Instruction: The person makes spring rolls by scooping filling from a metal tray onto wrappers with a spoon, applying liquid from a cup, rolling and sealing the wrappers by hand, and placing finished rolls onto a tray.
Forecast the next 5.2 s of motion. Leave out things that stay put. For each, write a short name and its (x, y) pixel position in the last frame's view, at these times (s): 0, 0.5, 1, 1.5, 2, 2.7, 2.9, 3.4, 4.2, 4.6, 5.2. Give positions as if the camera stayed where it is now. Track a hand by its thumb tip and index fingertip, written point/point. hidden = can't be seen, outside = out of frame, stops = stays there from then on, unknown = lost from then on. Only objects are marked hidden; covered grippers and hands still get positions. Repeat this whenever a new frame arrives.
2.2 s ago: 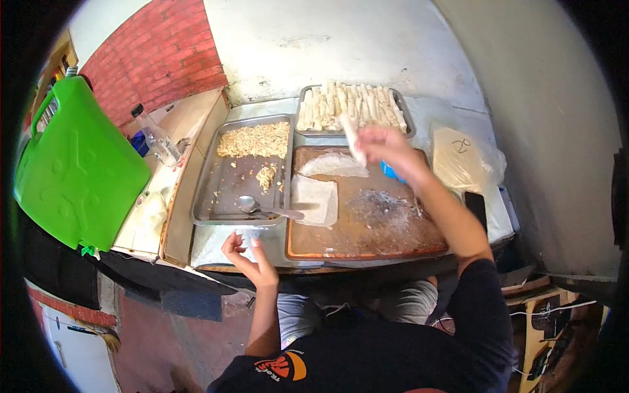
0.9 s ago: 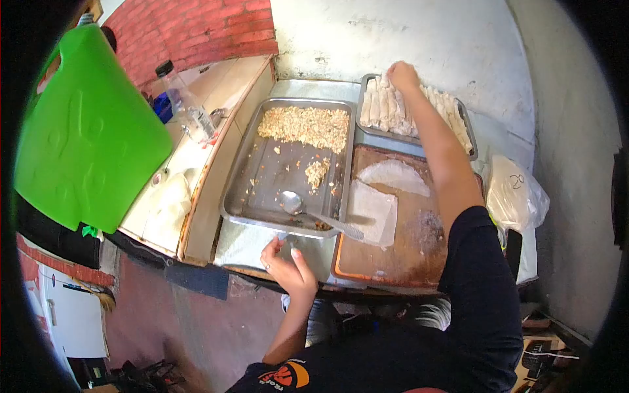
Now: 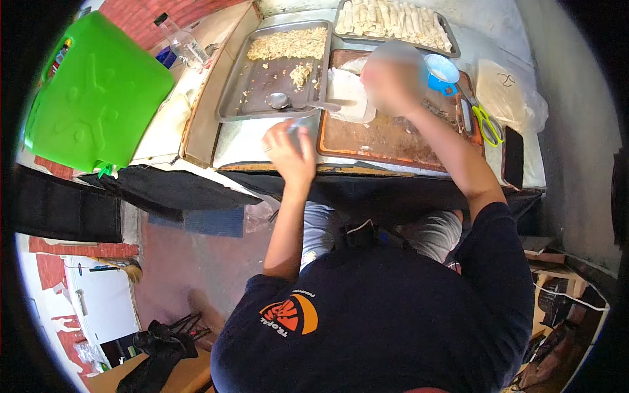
square spring roll wrapper: (354, 96) (406, 122) stops
curved wrapper strip: (354, 65) (354, 65) (365, 67) (376, 87) (410, 131) (408, 134) (406, 136) (415, 139) stops
metal spoon: (300, 104) (300, 104) (300, 104) (300, 104) (300, 104) (300, 104) (300, 104) (300, 103) (318, 80) (319, 97) (443, 117)
portion of filling: (301, 75) (301, 75) (301, 75) (301, 75) (301, 75) (301, 75) (301, 75) (301, 75) (299, 82) (298, 103) (415, 111)
left hand: (302, 130)/(292, 122) (398, 149)/(397, 132) (406, 159)/(408, 135) (375, 128)/(378, 120) (400, 129)/(394, 113) (394, 142)/(390, 136) (392, 146)/(388, 140) (381, 146)/(375, 142) (280, 138)/(274, 128) (297, 126)/(289, 106) (410, 135)/(415, 108)
right hand: (361, 82)/(366, 81) (415, 107)/(416, 105) (384, 68)/(382, 64) (401, 73)/(406, 70) (431, 139)/(433, 136) (433, 141)/(432, 135) (431, 144)/(432, 139) (324, 99)/(328, 91) (332, 80)/(326, 79) (337, 92)/(335, 100) (462, 120)/(456, 124)

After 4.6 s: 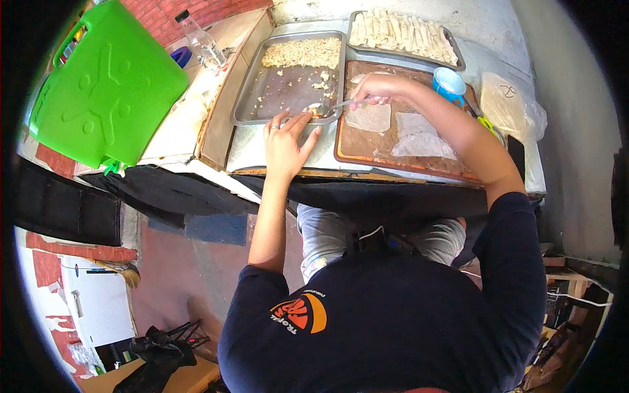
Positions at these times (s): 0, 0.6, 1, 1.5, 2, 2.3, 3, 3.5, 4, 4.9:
metal spoon: (336, 105) (454, 127) (451, 106) (341, 102) (398, 102) (451, 116) (325, 108) stops
portion of filling: (314, 110) (428, 121) (419, 138) (422, 141) (422, 141) (422, 141) (419, 141) (418, 145) stops
left hand: (317, 133)/(309, 112) (425, 143)/(430, 117) (427, 156)/(432, 148) (321, 128)/(319, 120) (361, 113)/(363, 100) (412, 142)/(412, 136) (414, 155)/(415, 126) (421, 152)/(420, 124) (424, 152)/(421, 130) (420, 148)/(417, 139)
right hand: (354, 101)/(351, 109) (471, 129)/(464, 134) (472, 111)/(472, 114) (361, 90)/(350, 91) (425, 96)/(414, 96) (472, 113)/(466, 111) (420, 124)/(413, 111) (428, 148)/(424, 142) (433, 151)/(430, 134) (429, 148)/(426, 136)

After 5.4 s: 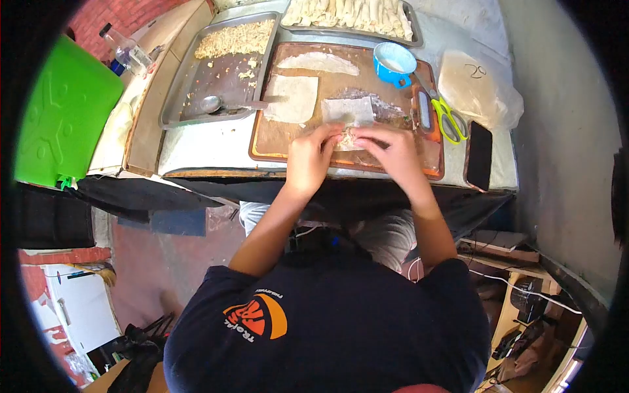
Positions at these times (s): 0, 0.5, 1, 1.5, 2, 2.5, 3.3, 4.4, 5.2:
portion of filling: (347, 140) (361, 136) (354, 138) (354, 138) (356, 138) (354, 138) (355, 140) hidden hidden
left hand: (341, 140)/(339, 127) (354, 143)/(354, 133) (317, 155)/(320, 138) (330, 155)/(317, 151) (326, 153)/(319, 144) (348, 148)/(344, 142) (343, 158)/(339, 140) (345, 138)/(343, 132) (339, 124)/(334, 119)
right hand: (361, 141)/(360, 131) (385, 125)/(383, 117) (384, 62)/(399, 49) (392, 146)/(404, 144) (389, 143)/(396, 142) (371, 141)/(374, 137) (380, 148)/(377, 139) (361, 143)/(357, 130) (360, 125)/(359, 118)

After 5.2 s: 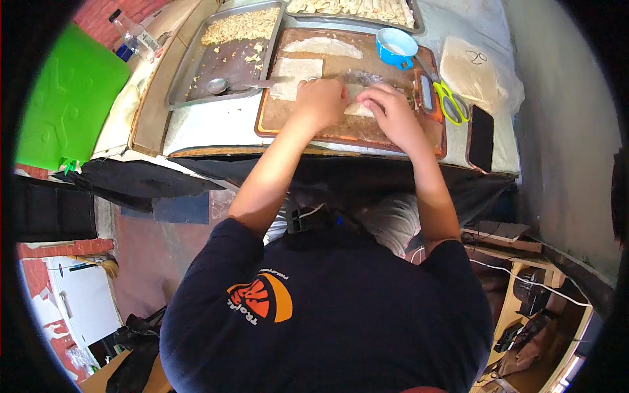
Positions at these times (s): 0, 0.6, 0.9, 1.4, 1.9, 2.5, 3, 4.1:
left hand: (344, 102)/(338, 98) (355, 116)/(355, 101) (353, 116)/(354, 102) (350, 104)/(346, 101) (345, 100)/(337, 99) (347, 98)/(341, 95) (348, 96)/(343, 94) (335, 110)/(333, 103)
right hand: (363, 102)/(363, 96) (361, 112)/(361, 106) (366, 107)/(367, 104) (368, 113)/(369, 104) (368, 106)/(372, 106) (370, 97)/(376, 97) (382, 51)/(389, 51) (380, 85)/(385, 76)

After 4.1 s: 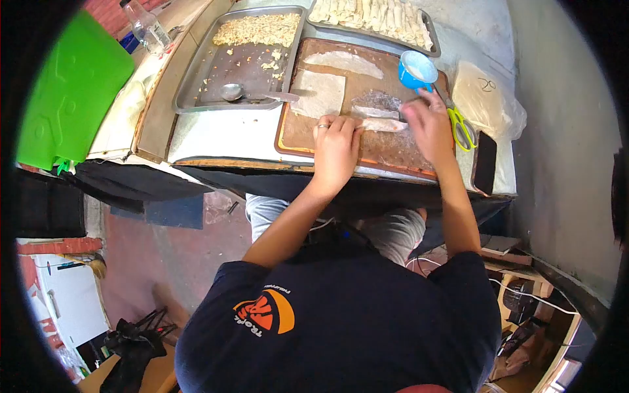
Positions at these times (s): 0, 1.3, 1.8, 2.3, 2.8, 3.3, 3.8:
left hand: (359, 131)/(357, 125) (358, 132)/(357, 125) (359, 130)/(357, 125) (359, 130)/(358, 125) (363, 133)/(360, 123) (369, 113)/(364, 107) (363, 102)/(362, 101)
right hand: (404, 111)/(408, 102) (402, 124)/(397, 114) (399, 64)/(401, 60) (396, 111)/(394, 100) (406, 126)/(409, 114) (391, 118)/(394, 115) (384, 116)/(389, 108)

